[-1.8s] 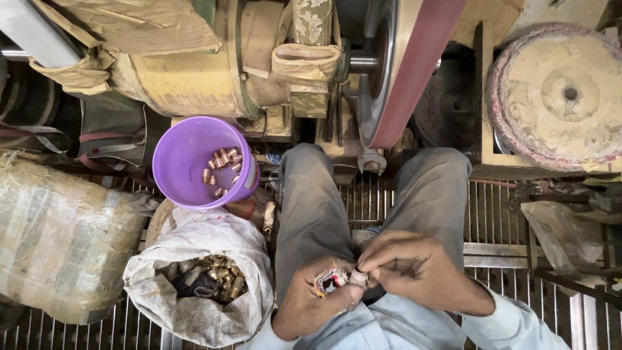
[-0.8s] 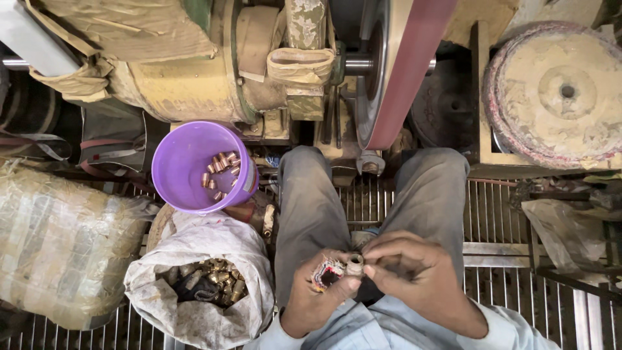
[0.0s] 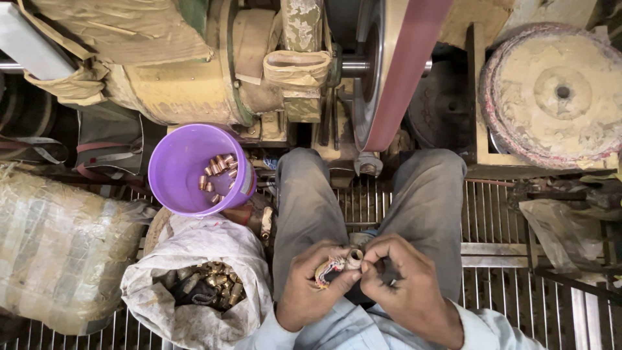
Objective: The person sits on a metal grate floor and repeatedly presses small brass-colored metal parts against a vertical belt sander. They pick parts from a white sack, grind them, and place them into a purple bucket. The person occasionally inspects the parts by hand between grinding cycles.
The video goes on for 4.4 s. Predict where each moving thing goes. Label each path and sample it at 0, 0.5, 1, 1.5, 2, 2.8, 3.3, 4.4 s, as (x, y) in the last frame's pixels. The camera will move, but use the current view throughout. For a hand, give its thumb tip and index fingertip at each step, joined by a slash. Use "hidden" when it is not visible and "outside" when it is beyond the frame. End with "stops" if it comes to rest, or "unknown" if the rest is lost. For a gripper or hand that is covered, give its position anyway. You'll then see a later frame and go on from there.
frayed red and yellow cloth pad: (328, 270) (336, 267) (340, 263) (329, 258) stops
right hand: (362, 269)/(370, 259) (362, 264)/(374, 255) (365, 264)/(376, 258) (376, 260)/(374, 248) (376, 257)/(375, 242) (373, 261)/(370, 253) (374, 258)/(370, 250) (371, 256)/(369, 249)

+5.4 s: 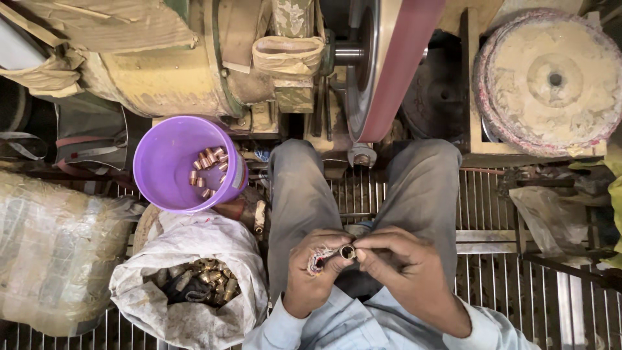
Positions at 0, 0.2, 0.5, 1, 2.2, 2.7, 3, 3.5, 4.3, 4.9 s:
cylindrical tube-shaped part holder: (347, 253) (349, 255) (346, 256) (347, 251) (359, 269) (354, 257) (355, 256) (355, 253) (353, 255) (344, 265)
left hand: (351, 257)/(343, 242) (354, 257)/(346, 243) (352, 257)/(347, 243) (351, 261)/(345, 241) (352, 277)/(358, 257) (348, 264)/(345, 247) (346, 264)/(347, 247) (351, 264)/(351, 254) (350, 266)/(345, 251) (329, 264)/(337, 247)
right hand: (362, 256)/(360, 243) (363, 258)/(364, 248) (361, 261)/(361, 257) (359, 265)/(361, 257) (383, 235)/(380, 226) (377, 255)/(369, 244) (373, 251)/(367, 248) (371, 257)/(365, 243) (367, 258)/(368, 254) (385, 244)/(382, 250)

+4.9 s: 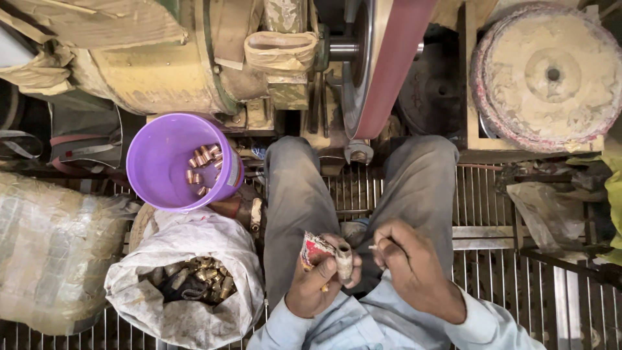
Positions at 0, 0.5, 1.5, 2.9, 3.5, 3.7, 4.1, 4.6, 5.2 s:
cylindrical tube-shaped part holder: (344, 262) (343, 264) (343, 235) (363, 266) (363, 254) (381, 235) (396, 231) (392, 175) (389, 157)
frayed red and yellow cloth pad: (314, 250) (318, 247) (217, 259) (317, 267) (321, 248) (319, 226) (356, 233) (364, 187) (367, 170)
small brass part: hidden hidden hidden (341, 268) (347, 254) (360, 229) (373, 227) (374, 175) (373, 157)
left hand: (329, 261)/(338, 244) (326, 257)/(338, 254) (219, 266)/(205, 250) (348, 279)/(341, 262) (346, 256)/(348, 243) (319, 227)/(327, 213) (348, 224)/(365, 217) (364, 177)/(372, 177) (366, 157)/(376, 158)
right hand: (386, 242)/(383, 248) (373, 236)/(369, 218) (347, 242)/(339, 230) (372, 283)/(365, 257) (364, 262)/(357, 248) (385, 245)/(382, 228) (398, 243)/(400, 220) (399, 184)/(396, 166) (394, 159)/(394, 147)

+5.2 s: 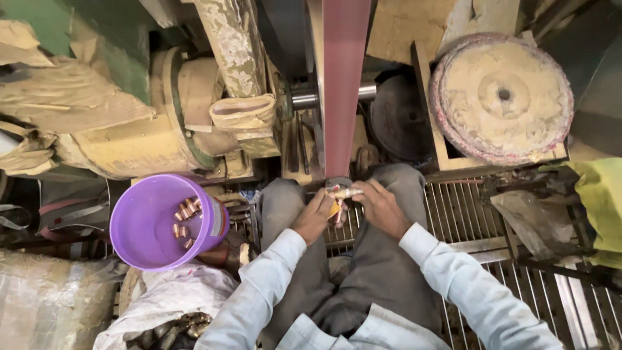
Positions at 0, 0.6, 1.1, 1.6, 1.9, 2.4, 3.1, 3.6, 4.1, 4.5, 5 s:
cylindrical tube-shaped part holder: (352, 193) (346, 180) (346, 178) (347, 179) (345, 186) (346, 182) stops
frayed red and yellow cloth pad: (335, 206) (332, 196) (331, 195) (333, 197) (333, 203) (333, 199) (331, 196) (331, 200) (332, 194) stops
small brass part: (338, 194) (332, 182) (332, 180) (334, 181) (332, 188) (333, 183) stops
left hand: (332, 194)/(343, 193) (329, 184)/(343, 184) (329, 183)/(339, 186) (331, 184)/(342, 184) (332, 190)/(341, 191) (330, 184)/(342, 185) (330, 182)/(340, 184) (333, 190)/(341, 184) (332, 182)/(343, 183) stops
right hand: (357, 195)/(354, 184) (352, 182)/(349, 174) (352, 182)/(349, 173) (354, 183)/(350, 171) (353, 187)/(350, 183) (353, 184)/(350, 174) (351, 177)/(350, 176) (354, 188)/(350, 174) (357, 180)/(349, 172) (354, 177)/(349, 171) (352, 172)/(353, 183)

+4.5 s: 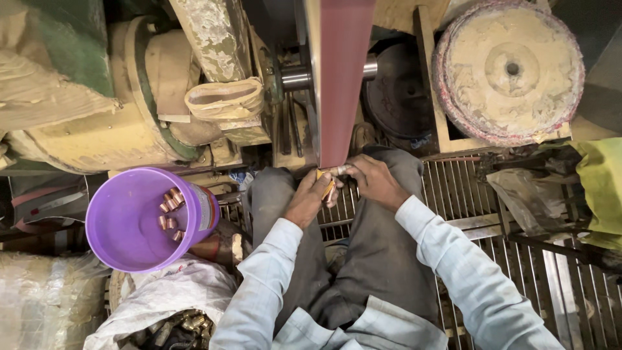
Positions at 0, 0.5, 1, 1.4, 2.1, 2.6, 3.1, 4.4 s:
cylindrical tube-shaped part holder: (343, 170) (344, 172) (345, 170) (348, 188) (341, 170) (340, 172) (345, 174) (313, 263)
frayed red and yellow cloth pad: (328, 187) (329, 187) (331, 189) (328, 199) (328, 187) (329, 187) (329, 193) outside
small brass part: (329, 172) (330, 173) (331, 173) (332, 188) (327, 171) (326, 173) (329, 175) hidden
left hand: (328, 173)/(338, 174) (329, 174)/(339, 174) (331, 174)/(341, 175) (333, 196)/(339, 184) (328, 174)/(337, 175) (328, 174)/(337, 174) (330, 180)/(337, 179) (121, 342)/(123, 340)
right hand: (352, 170)/(346, 163) (349, 163)/(350, 174) (346, 159)/(350, 175) (357, 197)/(351, 179) (353, 173)/(347, 169) (346, 164)/(348, 166) (348, 164)/(356, 179) (323, 266)/(317, 265)

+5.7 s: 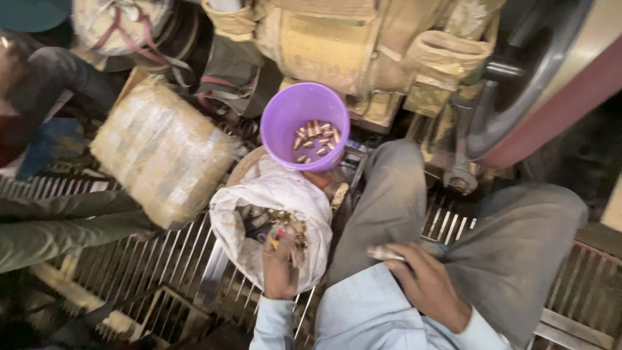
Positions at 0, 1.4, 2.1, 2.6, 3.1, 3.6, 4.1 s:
cylindrical tube-shaped part holder: (387, 254) (443, 262) (495, 237) (503, 191) (499, 189) (499, 187) (489, 189)
frayed red and yellow cloth pad: (278, 237) (420, 241) (459, 229) (471, 196) stops
small brass part: hidden (437, 252) (474, 228) (485, 184) (483, 182) (483, 182) (478, 183)
left hand: (289, 230)/(289, 234) (438, 246)/(444, 244) (467, 225)/(472, 221) (482, 190)/(491, 192) (481, 185)/(485, 190) stops
right hand: (389, 265)/(390, 246) (457, 257)/(443, 273) (505, 243)/(505, 232) (519, 204)/(519, 186) (510, 198)/(510, 189) (512, 187)/(510, 186) (506, 182)/(496, 199)

